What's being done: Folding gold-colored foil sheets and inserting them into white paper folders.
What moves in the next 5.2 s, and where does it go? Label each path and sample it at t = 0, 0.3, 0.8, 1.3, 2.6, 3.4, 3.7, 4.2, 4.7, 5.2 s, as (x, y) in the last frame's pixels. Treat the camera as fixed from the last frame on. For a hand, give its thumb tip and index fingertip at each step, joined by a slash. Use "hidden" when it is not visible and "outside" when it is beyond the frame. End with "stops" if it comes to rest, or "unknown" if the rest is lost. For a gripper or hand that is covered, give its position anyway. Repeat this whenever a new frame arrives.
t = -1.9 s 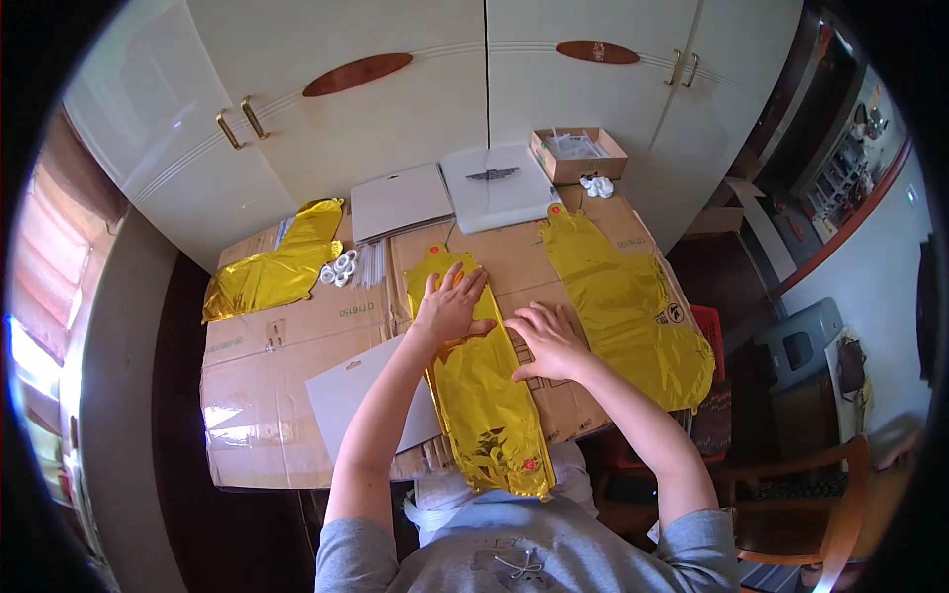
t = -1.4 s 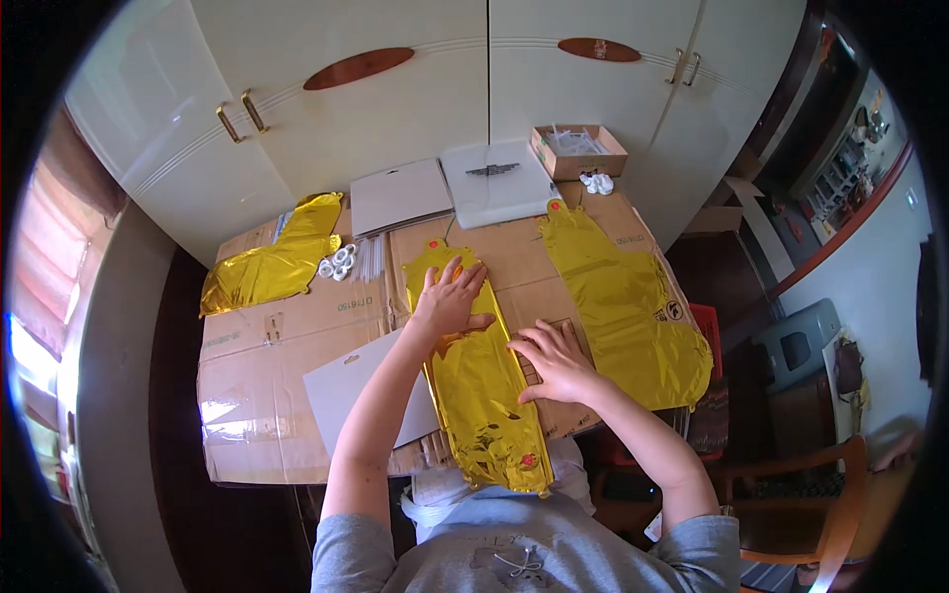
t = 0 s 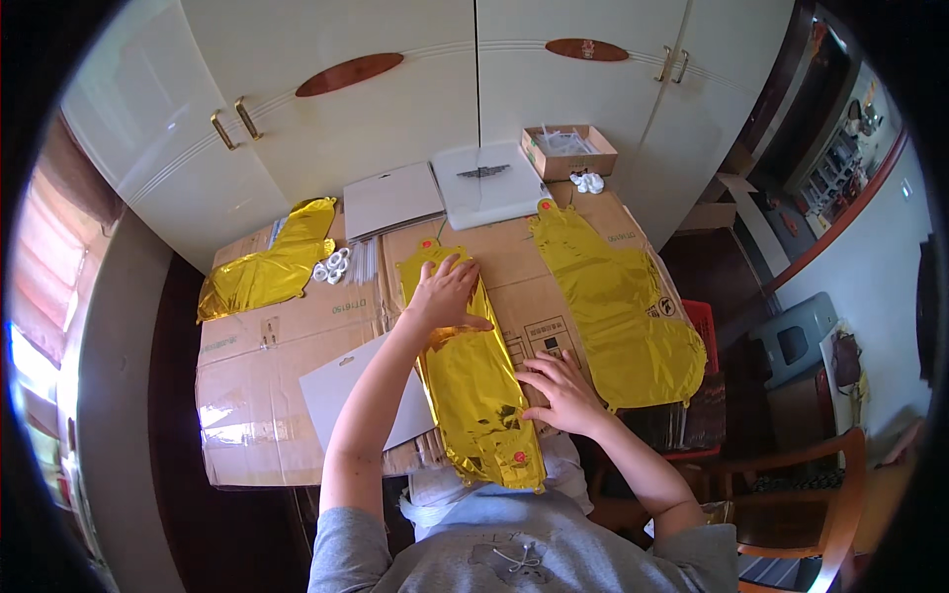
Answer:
gold foil balloon sheet: (470, 371) (470, 371) (470, 371) (468, 370) (457, 371) (455, 400) stops
white-backed card printed FALL: (347, 391) (347, 391) (347, 391) (347, 391) (347, 391) (336, 399) (439, 336) (446, 335) stops
left hand: (488, 329)/(474, 264) (489, 330)/(472, 265) (484, 324)/(468, 259) (500, 323)/(483, 288) (433, 352)/(410, 307) (327, 459)/(328, 435) (422, 389)/(429, 359) (426, 386)/(434, 366) (424, 387)/(436, 370) (424, 391)/(441, 374)
right hand: (523, 416)/(518, 373) (523, 417)/(518, 380) (524, 418)/(517, 387) (523, 419)/(517, 387) (494, 406)/(486, 377) (505, 376)/(498, 349) (505, 319)/(513, 284) (516, 346)/(503, 334) (514, 362)/(507, 352) (512, 370)/(508, 360)

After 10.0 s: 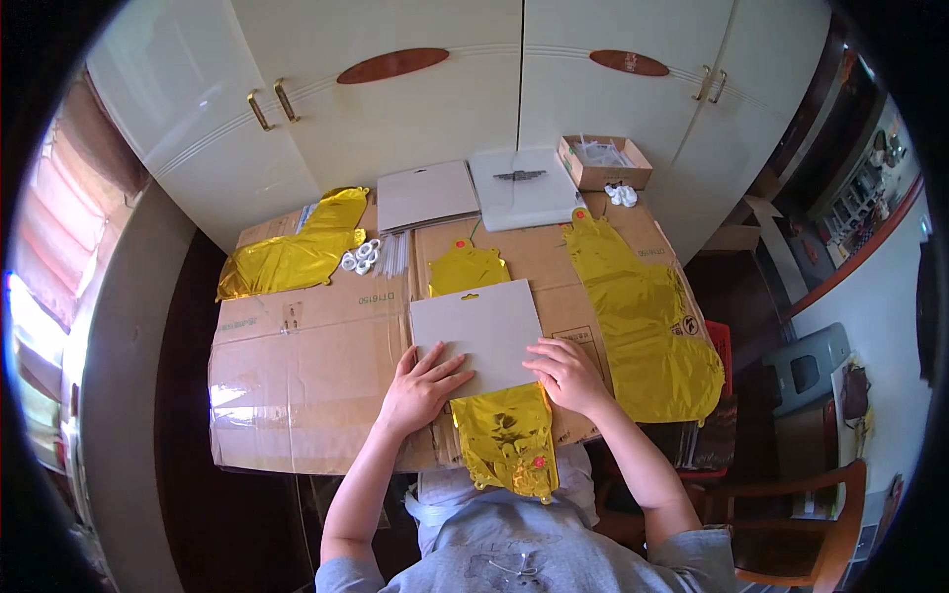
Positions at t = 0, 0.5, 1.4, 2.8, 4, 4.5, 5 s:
gold foil balloon sheet: (500, 400) (500, 400) (500, 400) (483, 344) (499, 407) (482, 346) (482, 364)
left hand: (448, 389)/(469, 371) (451, 389)/(469, 367) (451, 390)/(468, 371) (441, 386)/(446, 370) (448, 389)/(468, 368) (445, 389)/(450, 377) (443, 407)/(444, 385)
right hand: (539, 372)/(530, 366) (540, 371)/(529, 363) (555, 397)/(539, 380) (513, 325)/(516, 311) (540, 418)/(526, 412) (509, 332)/(521, 332) (511, 363)/(520, 353)

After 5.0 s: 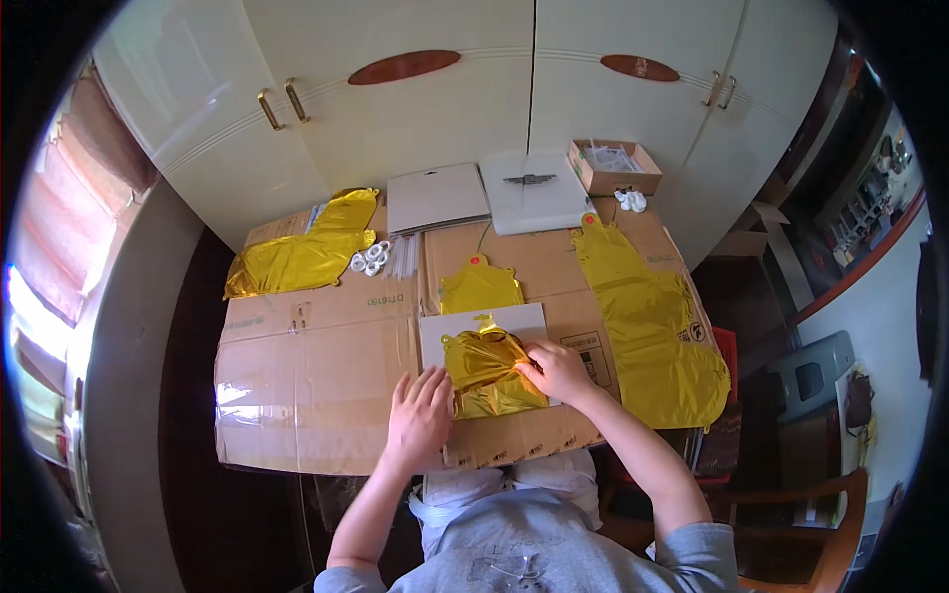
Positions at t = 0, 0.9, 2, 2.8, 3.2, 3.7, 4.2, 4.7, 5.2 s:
white-backed card printed FALL: (483, 360) (486, 363) (487, 377) (490, 380) (550, 233) (583, 280) stops
left hand: (449, 410)/(451, 388) (529, 455)/(516, 408) (537, 465)/(534, 410) stops
right hand: (518, 366)/(527, 357) (529, 400)/(536, 320) (513, 328)/(529, 318) (527, 322)/(530, 321) (625, 233)/(622, 233) (629, 322)/(621, 315) (510, 337)/(508, 331) (445, 340)/(456, 334) (445, 345)/(455, 341)

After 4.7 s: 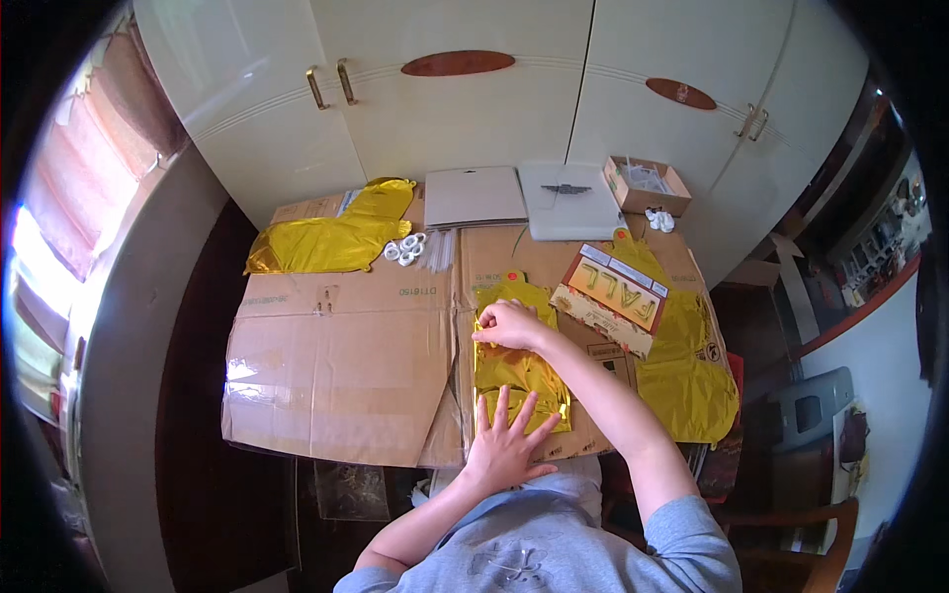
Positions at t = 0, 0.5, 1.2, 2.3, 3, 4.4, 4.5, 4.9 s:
gold foil balloon sheet: (517, 365) (518, 367) (514, 372) (511, 367) (515, 344) (519, 353) stops
white-backed card printed FALL: (611, 298) (611, 298) (611, 298) (611, 298) (611, 298) (612, 292) (611, 291) (588, 339)
right hand: (473, 336)/(484, 332) (473, 342)/(482, 339) (469, 342)/(477, 331) (457, 317)/(471, 303) (513, 424)/(516, 379) (600, 335)/(598, 297) (601, 331)/(594, 303) (586, 373)/(580, 359)

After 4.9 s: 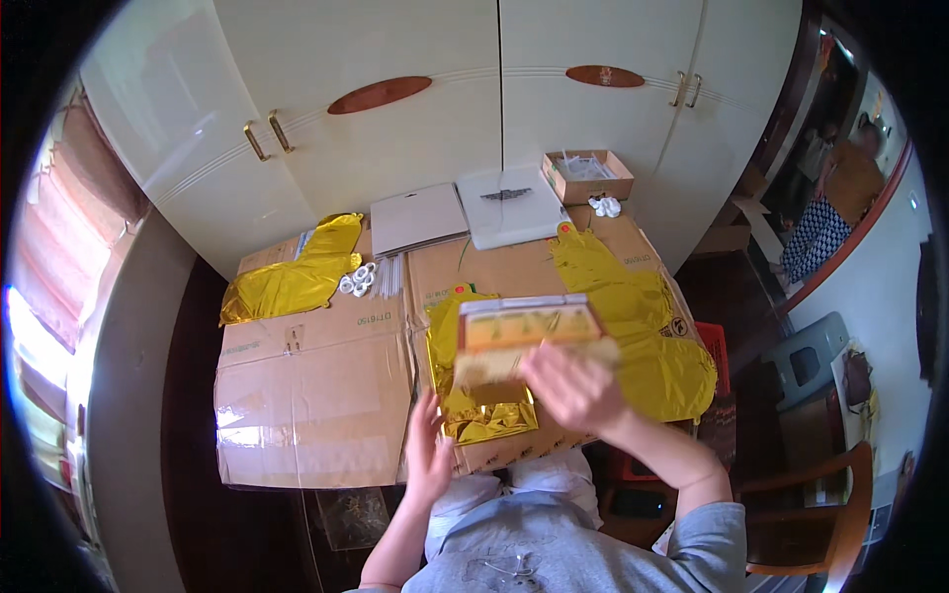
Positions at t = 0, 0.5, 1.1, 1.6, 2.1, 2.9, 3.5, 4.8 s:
gold foil balloon sheet: (477, 397) (477, 397) (477, 397) (464, 327) (465, 325) (453, 348) (472, 387) (492, 405)
white-backed card printed FALL: (531, 338) (485, 405) (485, 408) stops
right hand: (538, 371)/(526, 358) (502, 466)/(491, 451) (505, 361)/(500, 352) (493, 327)/(500, 297) (497, 349)/(501, 333) (487, 351)/(484, 343) (516, 402)/(500, 393) (498, 389)/(496, 353)

